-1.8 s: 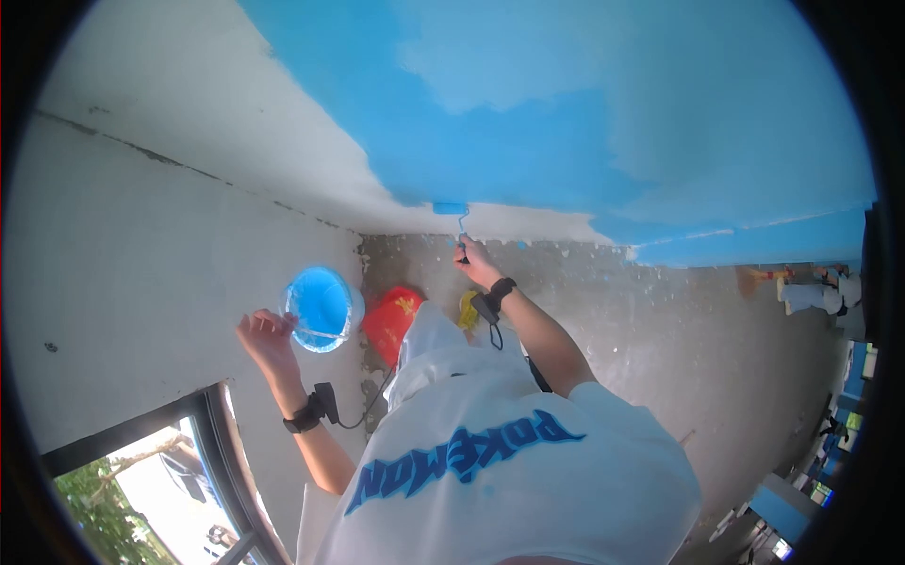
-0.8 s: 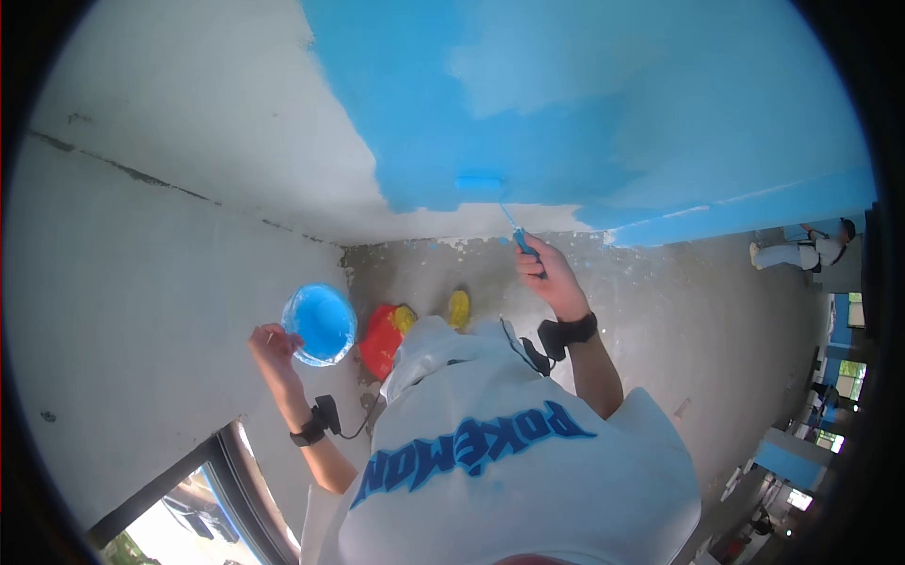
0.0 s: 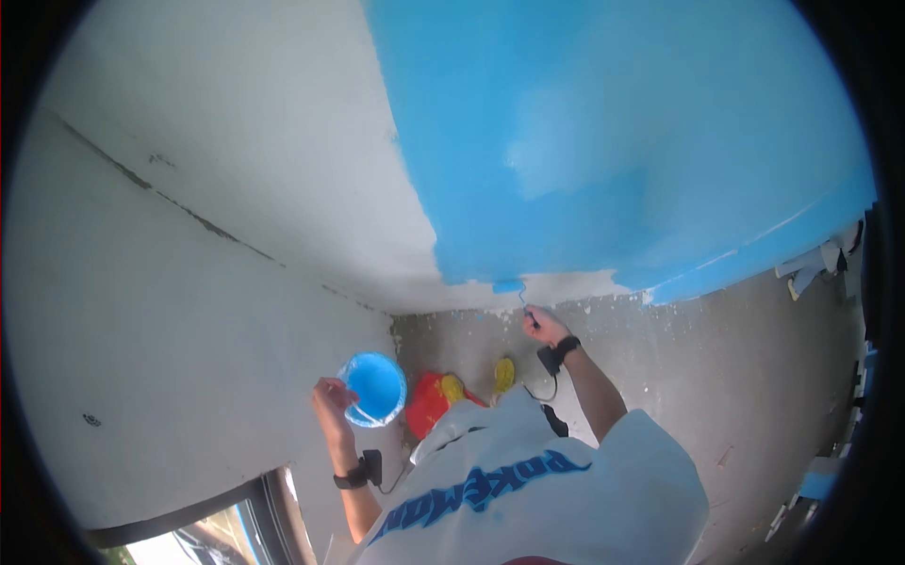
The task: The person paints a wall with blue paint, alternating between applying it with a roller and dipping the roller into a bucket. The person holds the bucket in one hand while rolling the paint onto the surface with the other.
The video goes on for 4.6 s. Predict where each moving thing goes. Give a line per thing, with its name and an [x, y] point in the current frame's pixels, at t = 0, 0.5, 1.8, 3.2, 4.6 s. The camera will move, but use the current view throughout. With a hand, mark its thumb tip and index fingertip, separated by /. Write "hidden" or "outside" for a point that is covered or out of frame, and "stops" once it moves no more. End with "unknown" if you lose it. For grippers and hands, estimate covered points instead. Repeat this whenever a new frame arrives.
blue paint roller: [520, 297] [534, 331] hidden outside [389, 147]
bucket of blue paint: [372, 390] [367, 400] [367, 425] [351, 408] [351, 417]
left hand: [319, 381]/[343, 389] [324, 381]/[347, 390] [315, 403]/[339, 409] [310, 387]/[332, 395] [312, 395]/[333, 400]
right hand: [529, 305]/[530, 314] [549, 369]/[540, 392] outside/[547, 106] [320, 110]/[344, 154] [383, 242]/[392, 272]

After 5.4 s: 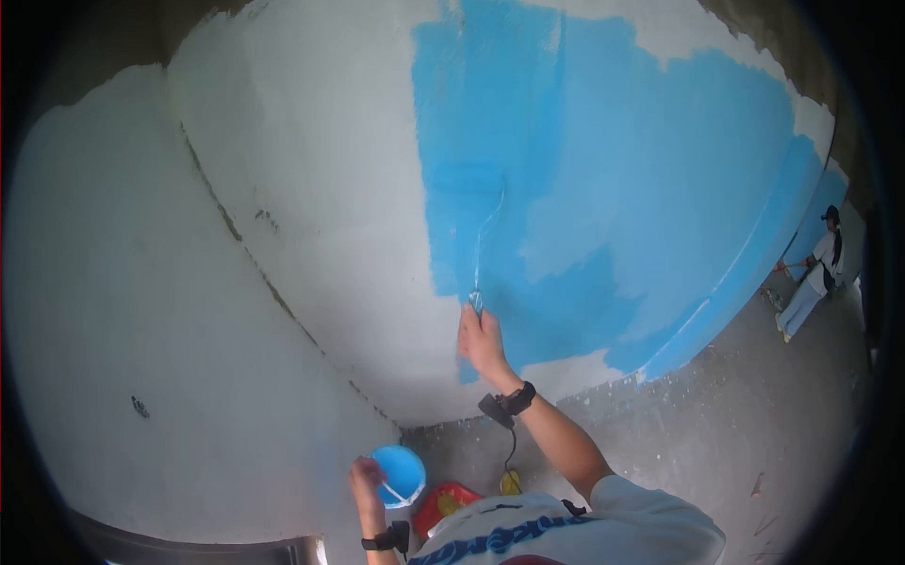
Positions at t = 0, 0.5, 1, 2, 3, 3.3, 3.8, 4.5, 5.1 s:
blue paint roller: [479, 244] [477, 306] [476, 350] [463, 353] [446, 473] [443, 475] [447, 477] [452, 485] [448, 487]
bucket of blue paint: [396, 477] [396, 479] [395, 477] [398, 475] [404, 473] [412, 475] [421, 475] [424, 479] [417, 484]
left hand: [359, 458]/[376, 467] [358, 460]/[377, 468] [358, 460]/[376, 470] [361, 456]/[377, 467] [376, 463]/[393, 475] [383, 463]/[402, 475] [400, 462]/[414, 475] [422, 474]/[432, 484] [395, 472]/[413, 480]
right hand: [467, 305]/[472, 327] [472, 354]/[476, 369] [477, 392]/[480, 406] [465, 392]/[470, 403] [488, 496]/[510, 506] [462, 484]/[480, 496] [466, 485]/[478, 496] [466, 494]/[479, 507] [472, 504]/[488, 515]

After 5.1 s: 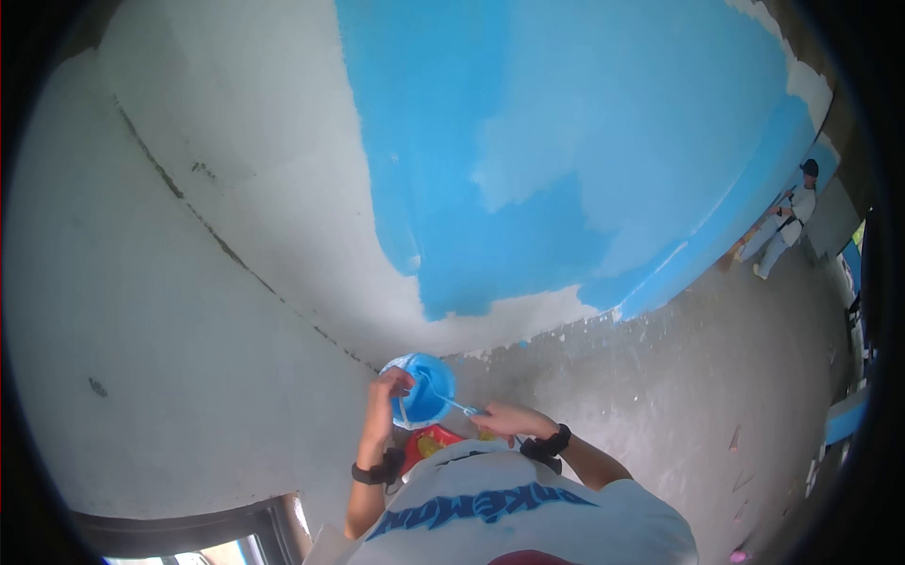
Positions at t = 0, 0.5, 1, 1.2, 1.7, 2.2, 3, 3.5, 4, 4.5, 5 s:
blue paint roller: [447, 400] [453, 395] [456, 393] [459, 390] [463, 385] [463, 378] [407, 24] [420, 209] [443, 182] [384, 18] [405, 186]
bucket of blue paint: [417, 390] [414, 387] [418, 383] [416, 383] [417, 382] [416, 394] [386, 422] [364, 423] [370, 425] [376, 420] [364, 420]
left hand: [392, 374]/[411, 387] [372, 369]/[401, 371] [372, 361]/[405, 365] [373, 361]/[406, 365] [372, 363]/[406, 368] [364, 367]/[400, 373] [330, 398]/[366, 403] [318, 411]/[349, 415] [321, 410]/[352, 417] [324, 405]/[356, 409] [318, 405]/[349, 412]
right hand: [475, 419]/[493, 433] [514, 419]/[515, 408] [509, 416]/[514, 408] [507, 416]/[511, 408] [504, 419]/[511, 416] [508, 420]/[515, 419] [431, 106]/[436, 147] [431, 276]/[437, 299] [458, 264]/[459, 292] [380, 104]/[380, 150] [409, 252]/[412, 274]

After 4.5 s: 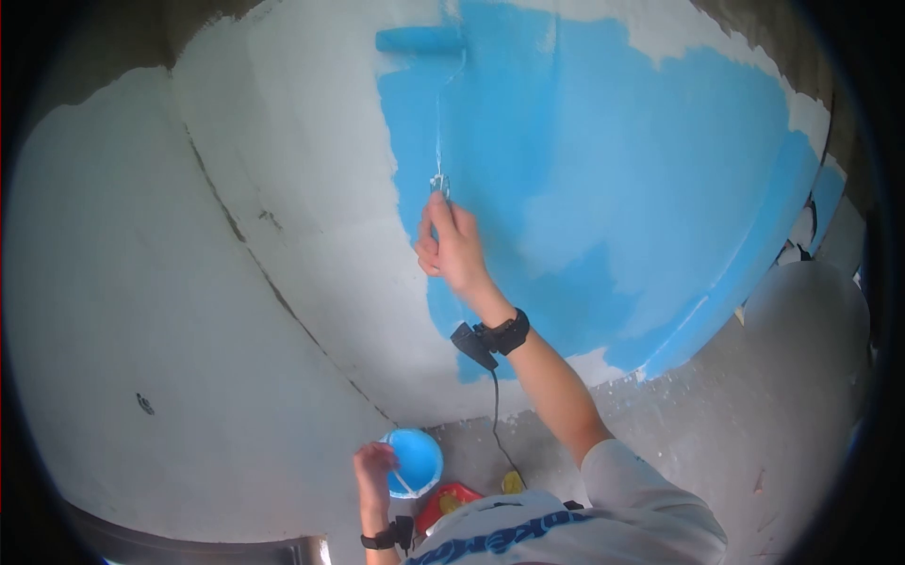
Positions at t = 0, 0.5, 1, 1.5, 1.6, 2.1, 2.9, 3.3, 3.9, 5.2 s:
blue paint roller: [440, 119] [446, 258] [479, 296] [431, 228] [420, 197] [403, 179] [410, 249] [381, 125] [430, 316] [403, 285]
bucket of blue paint: [410, 463] [398, 464] [401, 459] [404, 451] [405, 453] [397, 473] [394, 482] [399, 479] [395, 477] [392, 464]
left hand: [362, 447]/[392, 453] [356, 448]/[384, 456] [362, 439]/[389, 448] [358, 438]/[387, 443] [358, 440]/[388, 445] [352, 455]/[381, 461] [351, 464]/[380, 470] [352, 462]/[381, 468] [358, 463]/[386, 469] [347, 451]/[374, 456]
right hand: [437, 192]/[436, 229] [449, 315]/[451, 335] [494, 353]/[498, 367] [439, 291]/[441, 312] [426, 263]/[430, 288] [403, 250]/[406, 277] [415, 312]/[418, 332] [378, 202]/[384, 233] [434, 368]/[436, 375] [408, 340]/[413, 354]

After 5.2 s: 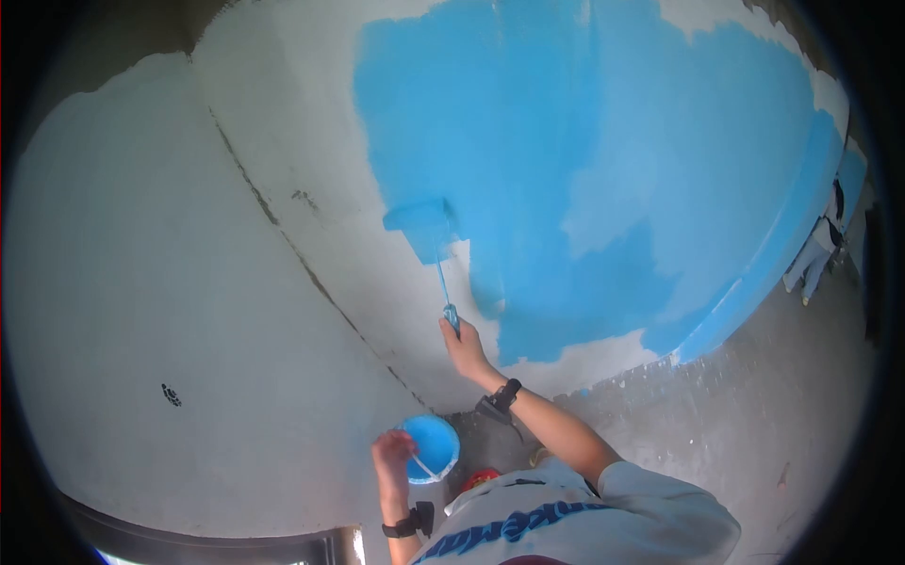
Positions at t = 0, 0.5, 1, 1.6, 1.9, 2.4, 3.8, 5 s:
blue paint roller: [440, 266] [476, 309] [476, 252] [477, 275] [489, 321] [431, 241] [417, 218] [451, 323]
bucket of blue paint: [426, 449] [430, 454] [441, 443] [431, 447] [427, 451] [428, 452] [419, 465] [414, 470]
left hand: [381, 436]/[408, 441] [386, 438]/[414, 444] [393, 427]/[420, 435] [386, 430]/[415, 436] [389, 431]/[415, 439] [385, 435]/[412, 441] [377, 448]/[405, 453] [380, 457]/[406, 461]
right hand: [446, 322]/[451, 336] [489, 364]/[494, 378] [486, 314]/[493, 336] [475, 324]/[481, 341] [492, 367]/[499, 383] [443, 308]/[454, 325] [417, 283]/[430, 310] [458, 375]/[468, 390]

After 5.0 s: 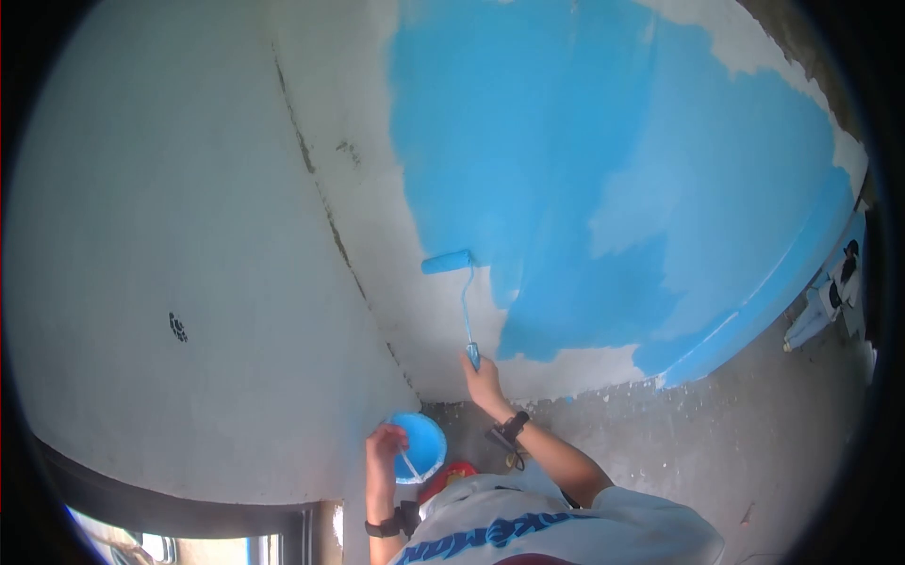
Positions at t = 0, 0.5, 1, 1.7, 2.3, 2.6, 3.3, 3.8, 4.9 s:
blue paint roller: [465, 304] [506, 261] [501, 270] [517, 273] [521, 275] [508, 300] [489, 299] [485, 284] [456, 89]
bucket of blue paint: [413, 448] [436, 404] [450, 367] [429, 368] [426, 371] [424, 373] [423, 375] [423, 382] [415, 405]
left hand: [380, 431]/[405, 438] [388, 388]/[416, 398] [400, 347]/[425, 359] [392, 353]/[419, 366] unknown
right hand: [466, 357]/[472, 374] [523, 324]/[521, 344] [522, 321]/[522, 324] [512, 325]/[506, 332] [519, 325]/[512, 336] [510, 349]/[510, 357] [499, 345]/[501, 354] [497, 334]/[498, 343] [450, 173]/[450, 194]

